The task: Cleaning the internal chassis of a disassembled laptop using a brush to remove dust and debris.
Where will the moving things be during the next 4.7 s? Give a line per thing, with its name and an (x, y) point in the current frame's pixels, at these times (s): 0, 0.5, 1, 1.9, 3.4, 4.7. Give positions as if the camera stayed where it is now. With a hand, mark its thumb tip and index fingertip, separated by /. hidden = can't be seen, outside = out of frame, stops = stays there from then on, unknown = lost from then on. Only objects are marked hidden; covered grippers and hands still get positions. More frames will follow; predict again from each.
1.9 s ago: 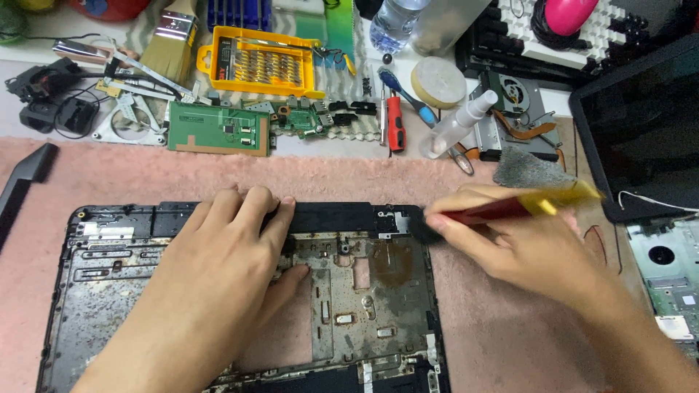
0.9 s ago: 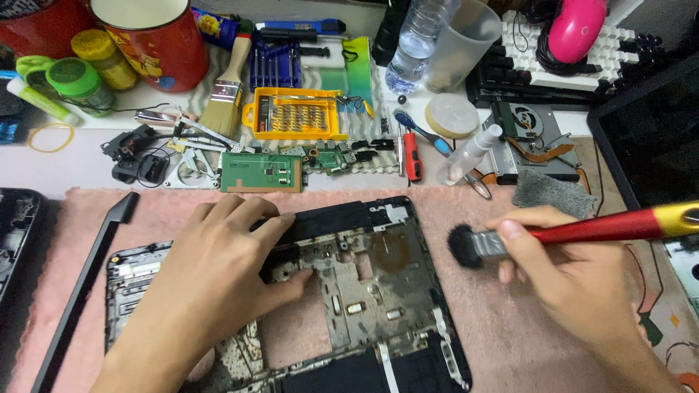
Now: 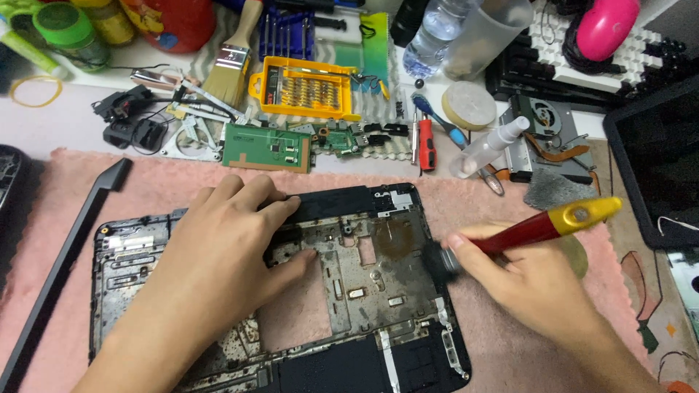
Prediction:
red and yellow handled brush: (516, 236) (517, 297) (533, 296) (413, 287) (457, 251) (471, 210)
black laptop palmrest frame with metal plate: (275, 319) (270, 321) (271, 324) (267, 323) (287, 315) (283, 301)
left hand: (310, 259)/(296, 203) (310, 257)/(292, 205) (308, 256)/(284, 215) (308, 257)/(284, 218) unknown
right hand: (455, 247)/(447, 244) (458, 280)/(453, 289) (470, 287)/(461, 284) (361, 314)/(360, 312) (395, 277)/(390, 273) (426, 248)/(427, 248)

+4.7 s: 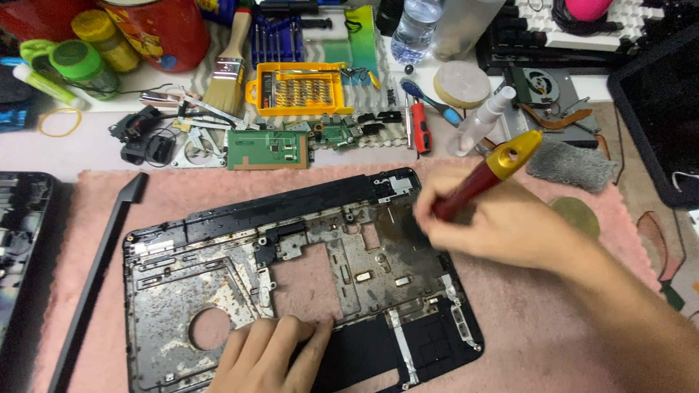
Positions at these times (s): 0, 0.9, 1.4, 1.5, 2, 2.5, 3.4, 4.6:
red and yellow handled brush: (467, 190) (511, 237) (495, 254) (519, 247) (399, 233) (401, 265) (440, 259) (498, 264)
black laptop palmrest frame with metal plate: (295, 295) (292, 303) (295, 307) (293, 311) (299, 306) (289, 309) (291, 303) (295, 303)
left hand: (305, 334)/(329, 314) (319, 361)/(330, 313) (313, 357)/(327, 315) (308, 359)/(326, 316) outside/(327, 324) outside/(324, 331) outside/(329, 326) outside/(330, 320)
right hand: (427, 232)/(428, 232) (440, 259)/(447, 258) (433, 289)/(438, 286) (437, 274)/(440, 268) (355, 271)/(362, 248) (353, 309)/(361, 304) (398, 294)/(402, 289) (441, 293)/(449, 291)

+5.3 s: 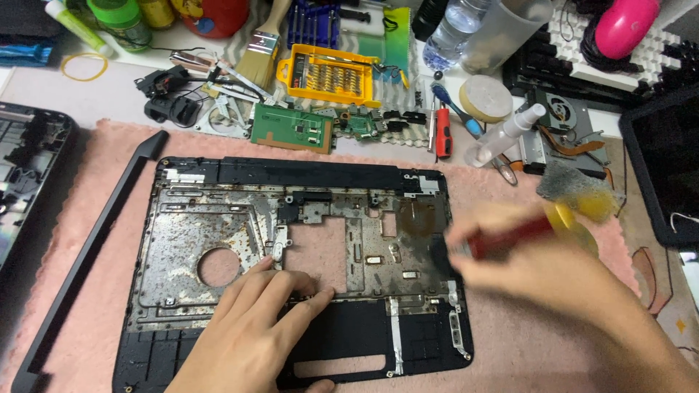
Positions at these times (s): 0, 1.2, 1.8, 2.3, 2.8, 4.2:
red and yellow handled brush: (511, 237) (514, 330) (616, 317) (632, 310) (614, 304) (527, 303)
black laptop palmrest frame with metal plate: (298, 269) (303, 268) (326, 262) (337, 260) (324, 261) (315, 255)
left hand: (337, 381)/(333, 288) outside/(334, 287) outside/(346, 287) (377, 390)/(352, 288) (354, 349)/(328, 289) (349, 347)/(335, 287)
right hand: (457, 261)/(456, 248) (450, 343)/(452, 343) (523, 309)/(519, 294) (544, 290)/(540, 261) (528, 276)/(521, 248) (479, 292)/(496, 291)

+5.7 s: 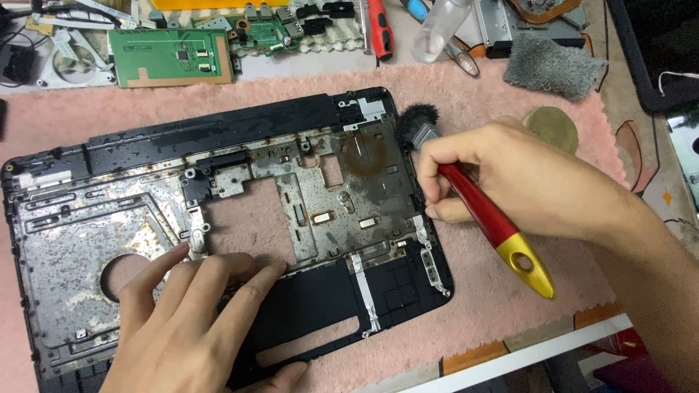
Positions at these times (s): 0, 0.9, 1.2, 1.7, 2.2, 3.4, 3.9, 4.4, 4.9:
red and yellow handled brush: (472, 196) (541, 198) (565, 198) (620, 216) (604, 250) (279, 266) (211, 309) (361, 264) (170, 211)
black laptop palmrest frame with metal plate: (224, 242) (233, 246) (236, 238) (258, 268) (322, 228) (285, 243) (289, 235) (299, 235) (278, 240)
left hand: (306, 365)/(279, 264) (304, 372)/(273, 266) (302, 377)/(270, 276) outside/(287, 305) (392, 340)/(349, 259) (139, 281)/(131, 252) (136, 282)/(126, 243) (138, 280)/(111, 219) (59, 271)/(36, 190)
right hand: (433, 214)/(444, 211) (467, 209)/(482, 198) (598, 207)/(490, 130) (542, 209)/(540, 168) (508, 243)/(493, 224) (230, 324)/(222, 304) (154, 361)/(160, 334) (286, 309)/(276, 299) (117, 284)/(119, 267)

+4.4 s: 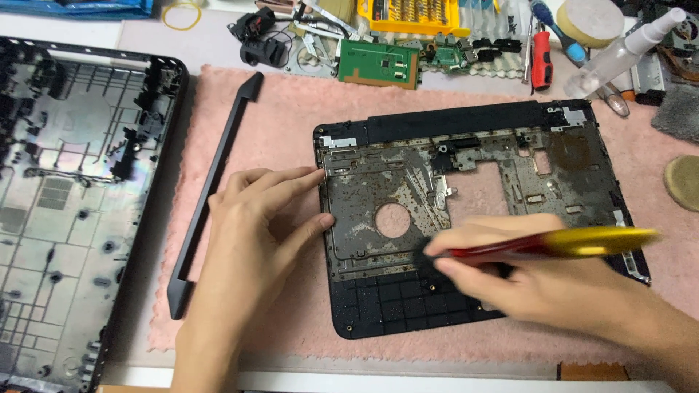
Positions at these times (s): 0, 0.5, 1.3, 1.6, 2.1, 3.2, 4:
red and yellow handled brush: (519, 248) (384, 172) (347, 100) (365, 134) (411, 96) (529, 250) (548, 295)
black laptop palmrest frame with metal plate: (470, 213) (472, 207) (441, 215) (441, 215) (451, 219) stops
left hand: (331, 221)/(325, 172) (296, 198)/(301, 140) (253, 176)/(266, 144) (260, 202)/(272, 153) (305, 194)/(309, 176) (320, 215)/(324, 176) (318, 214)/(322, 165)
right hand: (442, 271)/(429, 264) (343, 214)/(332, 206) (321, 164)/(324, 167) (338, 192)/(334, 192) (367, 149)/(360, 142) (466, 270)/(445, 262) (472, 294)/(446, 277)

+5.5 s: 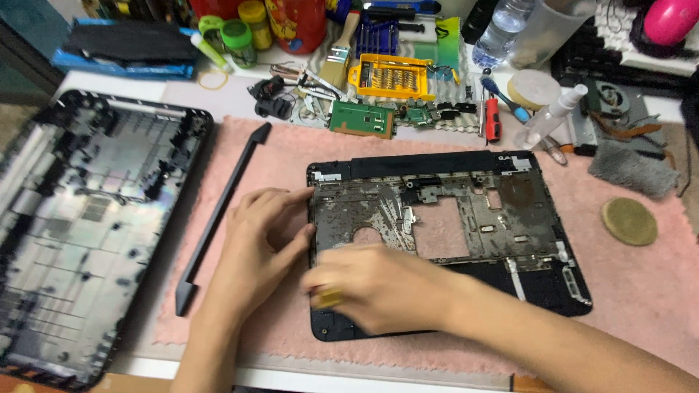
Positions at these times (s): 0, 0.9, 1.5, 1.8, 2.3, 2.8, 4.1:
red and yellow handled brush: (324, 293) (642, 258) (637, 269) (584, 246) (358, 233) (339, 276) (397, 315)
black laptop palmrest frame with metal plate: (435, 238) (429, 239) (429, 239) (429, 239) (410, 233) (403, 227) (416, 230)
left hand: (312, 231)/(315, 194) (293, 228)/(299, 205) (275, 205)/(283, 190) (283, 201)/(290, 188) (305, 230)/(292, 193) (312, 230)/(295, 196) (314, 228)/(308, 206)
right hand: (322, 300)/(318, 293) (581, 243)/(571, 213) (590, 247)/(572, 224) (551, 248)/(538, 218) (309, 272)/(304, 254) (304, 302)/(302, 294) (351, 292)/(346, 287)

